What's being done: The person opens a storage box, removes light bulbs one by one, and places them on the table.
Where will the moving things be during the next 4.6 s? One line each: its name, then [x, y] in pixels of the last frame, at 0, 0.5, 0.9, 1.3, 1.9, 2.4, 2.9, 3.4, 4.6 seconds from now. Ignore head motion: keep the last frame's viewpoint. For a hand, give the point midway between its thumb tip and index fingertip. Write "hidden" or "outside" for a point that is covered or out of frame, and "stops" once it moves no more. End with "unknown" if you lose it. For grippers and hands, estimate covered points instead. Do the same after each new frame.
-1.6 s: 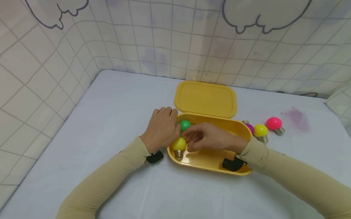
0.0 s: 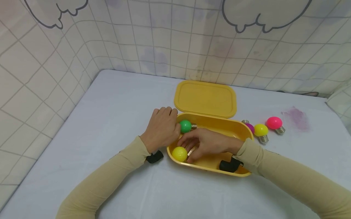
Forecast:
yellow light bulb: [180, 154] [180, 154] [182, 155] [186, 152] [199, 149] [209, 146] [224, 139] [241, 132] [272, 124]
right hand: [181, 152] [182, 153] [183, 153] [187, 151] [199, 148] [209, 146] [223, 139] [239, 134] [266, 124]

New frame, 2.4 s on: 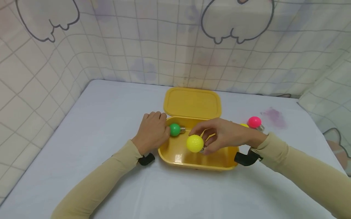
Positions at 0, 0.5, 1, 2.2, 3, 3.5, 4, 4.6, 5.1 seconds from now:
yellow light bulb: [195, 144] [209, 136] [223, 130] [251, 122] [258, 125] [258, 128] [257, 131] stops
right hand: [195, 144] [208, 137] [221, 132] [246, 123] [254, 126] [255, 129] [254, 132] [252, 133] [256, 132]

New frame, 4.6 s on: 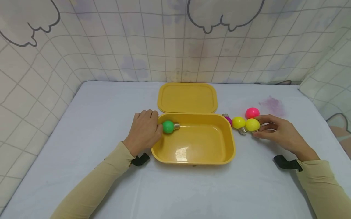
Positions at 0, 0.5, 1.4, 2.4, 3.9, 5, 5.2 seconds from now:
right hand: [250, 126] [254, 125] [252, 110] [213, 110] [175, 122] [172, 129] [170, 129]

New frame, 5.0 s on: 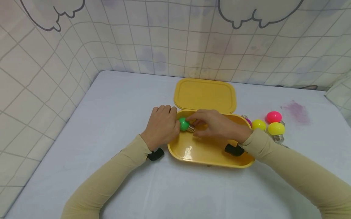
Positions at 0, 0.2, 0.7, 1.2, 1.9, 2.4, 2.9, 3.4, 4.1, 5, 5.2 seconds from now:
green light bulb: [184, 124] [184, 124] [182, 126] [182, 129] [181, 133] [181, 136] [185, 137] [189, 139] [202, 139] [225, 130] [233, 127]
right hand: [189, 127] [187, 127] [182, 128] [180, 129] [181, 133] [182, 135] [186, 137] [190, 139] [203, 139] [226, 131] [233, 128]

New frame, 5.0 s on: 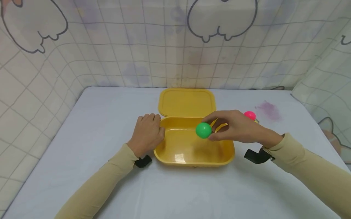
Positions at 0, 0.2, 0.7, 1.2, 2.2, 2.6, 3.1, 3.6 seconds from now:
green light bulb: [203, 130] [210, 127] [227, 115] [243, 111] [261, 117] [264, 120] [265, 122] [265, 125]
right hand: [204, 132] [209, 128] [227, 118] [241, 114] [260, 119] [262, 122] [262, 124] [262, 126]

